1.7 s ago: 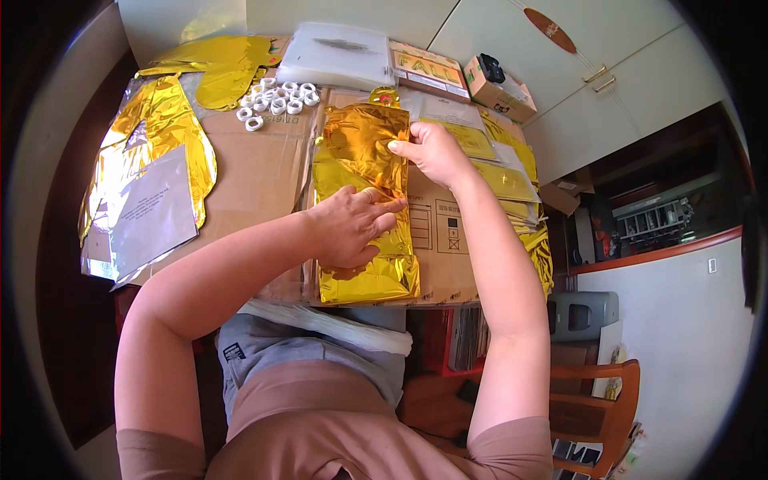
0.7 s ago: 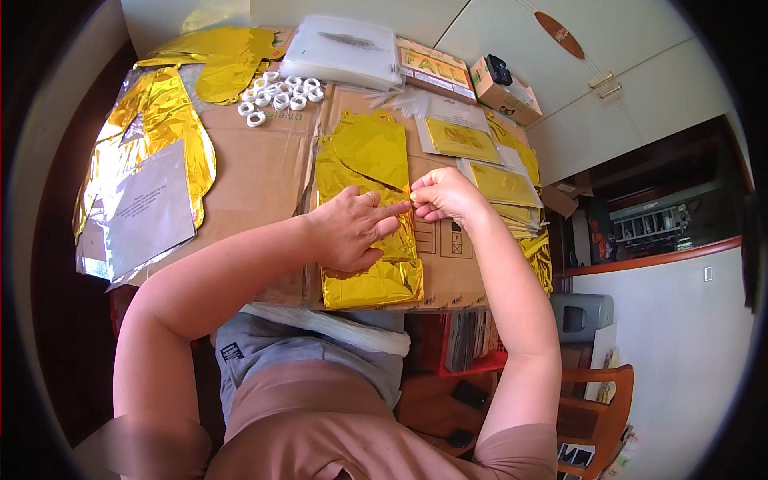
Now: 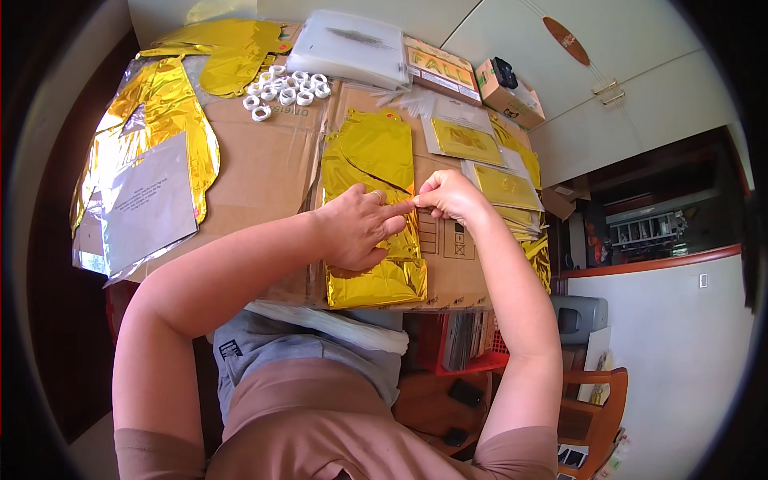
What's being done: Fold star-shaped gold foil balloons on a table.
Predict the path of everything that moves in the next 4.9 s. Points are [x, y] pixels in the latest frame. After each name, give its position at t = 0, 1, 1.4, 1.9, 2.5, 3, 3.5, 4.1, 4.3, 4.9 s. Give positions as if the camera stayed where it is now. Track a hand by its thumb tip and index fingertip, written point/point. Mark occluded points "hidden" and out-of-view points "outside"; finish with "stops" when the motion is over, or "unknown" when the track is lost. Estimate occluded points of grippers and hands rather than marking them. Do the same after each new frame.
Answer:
gold foil balloon stack: [373, 199] [375, 199] [373, 195] [376, 196] [378, 222] [381, 226] stops
left hand: [378, 251]/[395, 219] [381, 250]/[396, 220] [379, 251]/[394, 221] [379, 252]/[395, 219] [379, 251]/[409, 219] [388, 246]/[417, 214] [390, 249]/[410, 222] [336, 258]/[337, 233] [336, 259]/[338, 231] [339, 241]/[350, 211]
right hand: [415, 200]/[422, 195] [398, 155]/[414, 154] [393, 151]/[400, 146] [404, 154]/[400, 147] [424, 208]/[419, 197] [429, 207]/[424, 198] [429, 207]/[423, 192] [426, 237]/[420, 231] [424, 240]/[420, 232] [417, 244]/[418, 238]

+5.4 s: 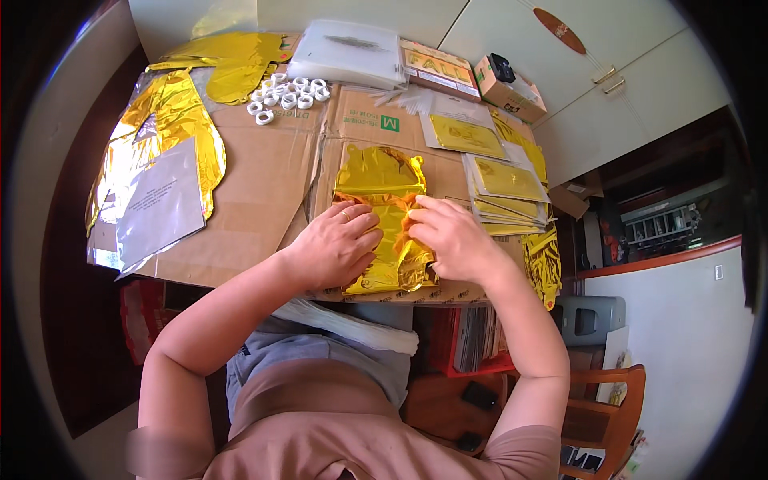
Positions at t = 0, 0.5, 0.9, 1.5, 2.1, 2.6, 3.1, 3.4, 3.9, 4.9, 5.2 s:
gold foil balloon stack: [385, 220] [386, 220] [388, 226] [388, 237] stops
left hand: [368, 254]/[380, 233] [368, 255]/[378, 233] [371, 258]/[379, 234] [368, 256]/[380, 234] [363, 255]/[369, 202] [363, 255]/[358, 206] [366, 254]/[365, 197] [395, 244]/[403, 189] [387, 250]/[390, 197] unknown
right hand: [425, 246]/[418, 229] [405, 161]/[415, 148] [409, 179]/[411, 173] [409, 219]/[408, 201] [409, 223]/[412, 210] [414, 224]/[415, 210] [416, 224]/[417, 208] [416, 224]/[418, 210] [442, 194]/[441, 186] [420, 197]/[422, 184] [417, 197]/[419, 185]

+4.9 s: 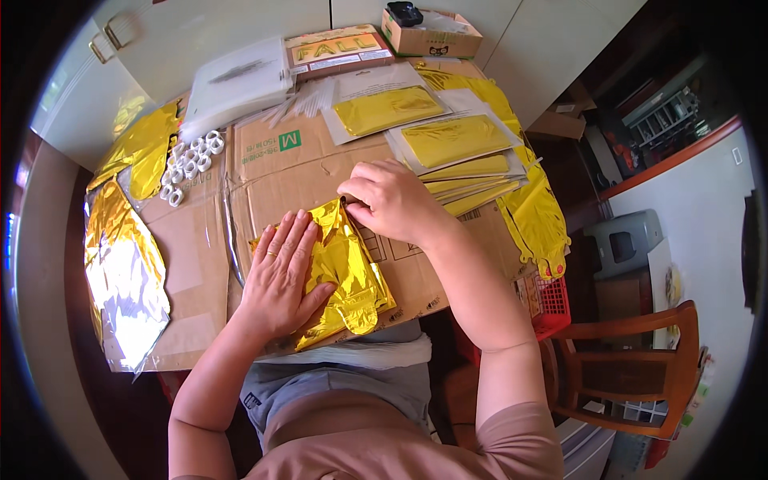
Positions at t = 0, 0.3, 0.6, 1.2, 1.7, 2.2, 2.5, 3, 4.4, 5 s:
gold foil balloon stack: [331, 271] [332, 273] [331, 272] [331, 271] [331, 270] [330, 271] [327, 272] [310, 232] [307, 225] [318, 251]
right hand: [352, 206]/[347, 192] [348, 208]/[342, 195] [345, 210]/[351, 204] [346, 209]/[351, 206] [344, 205]/[340, 193] [357, 206]/[329, 196] [353, 220]/[335, 210] [339, 185]/[347, 179] [374, 213]/[353, 199] [394, 244]/[369, 227]

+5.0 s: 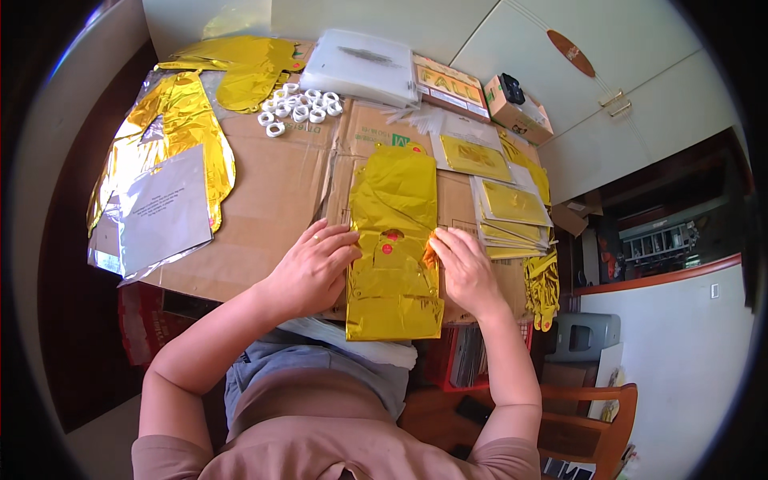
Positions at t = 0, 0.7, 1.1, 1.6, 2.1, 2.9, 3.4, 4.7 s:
gold foil balloon stack: [394, 241] [394, 263] [393, 264] [390, 269] stops
left hand: [338, 268]/[355, 253] [347, 315]/[364, 269] [344, 294]/[357, 272] [339, 295]/[350, 282] [332, 306]/[351, 282] [333, 307]/[368, 275] [337, 296]/[354, 279] [338, 299]/[370, 278]
right hand: [448, 260]/[437, 240] [455, 295]/[437, 262] [454, 301]/[437, 266] [440, 300]/[433, 274] [430, 325]/[429, 275] [420, 315]/[428, 273] [438, 290]/[436, 267] [435, 290]/[429, 282]

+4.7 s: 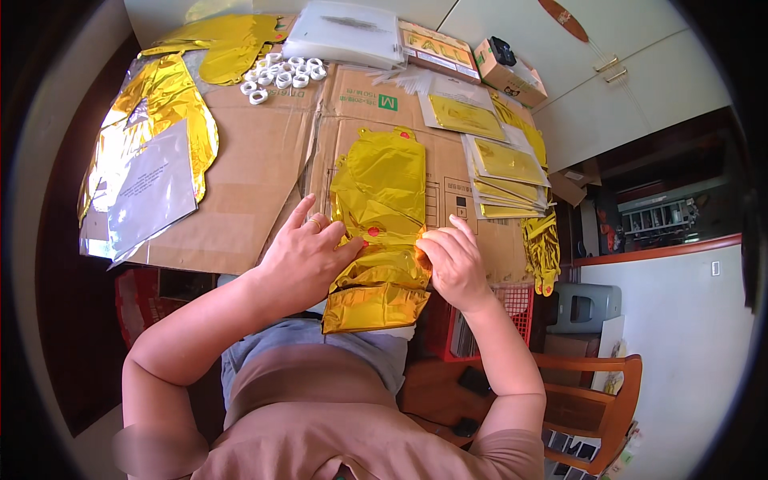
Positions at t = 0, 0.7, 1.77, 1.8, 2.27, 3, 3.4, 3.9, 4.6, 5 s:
gold foil balloon stack: [379, 230] [380, 210] [381, 207] [381, 208] [387, 214] [387, 188] [392, 179] [393, 181] [386, 190] [386, 195]
left hand: [328, 263]/[360, 240] [337, 208]/[350, 197] [347, 192]/[344, 175] [344, 191]/[342, 166] [354, 210]/[376, 202] [367, 180]/[362, 188] [369, 183]/[360, 194] [360, 209]/[354, 203] [343, 220]/[338, 201] [342, 229]/[340, 216]
right hand: [429, 251]/[422, 242] [434, 223]/[429, 199] [428, 223]/[417, 192] [428, 223]/[417, 193] [424, 226]/[419, 195] [421, 211]/[415, 214] [420, 201]/[418, 208] [423, 211]/[424, 222] [429, 222]/[426, 224] [424, 232]/[426, 232]

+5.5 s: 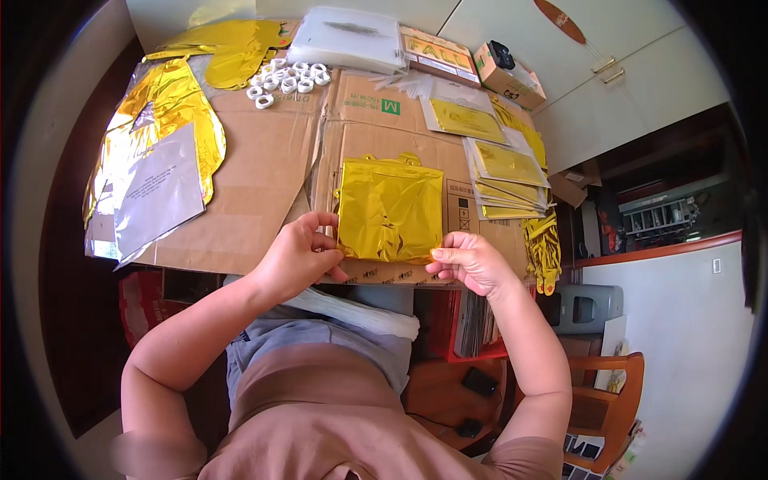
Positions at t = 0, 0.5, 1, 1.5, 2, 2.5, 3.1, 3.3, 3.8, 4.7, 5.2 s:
gold foil balloon stack: [390, 209] [388, 221] [389, 227] [386, 230] [375, 240] [372, 241] [371, 251] stops
left hand: [341, 251]/[338, 224] [342, 253]/[339, 231] [339, 259]/[333, 230] [337, 264]/[337, 246] [329, 277]/[331, 286] [324, 280]/[325, 290] [321, 285]/[323, 292] [323, 286]/[323, 295] [322, 286]/[323, 294] [322, 288]/[321, 298] [323, 310]/[320, 257]
right hand: [436, 250]/[438, 251] [430, 263]/[427, 267] [424, 277]/[429, 289] [424, 276]/[417, 290] [415, 287]/[410, 300] [416, 289]/[413, 293] [411, 299]/[413, 306] [411, 299]/[412, 307] [409, 297]/[409, 306] [406, 302]/[407, 311] [404, 301]/[407, 309]

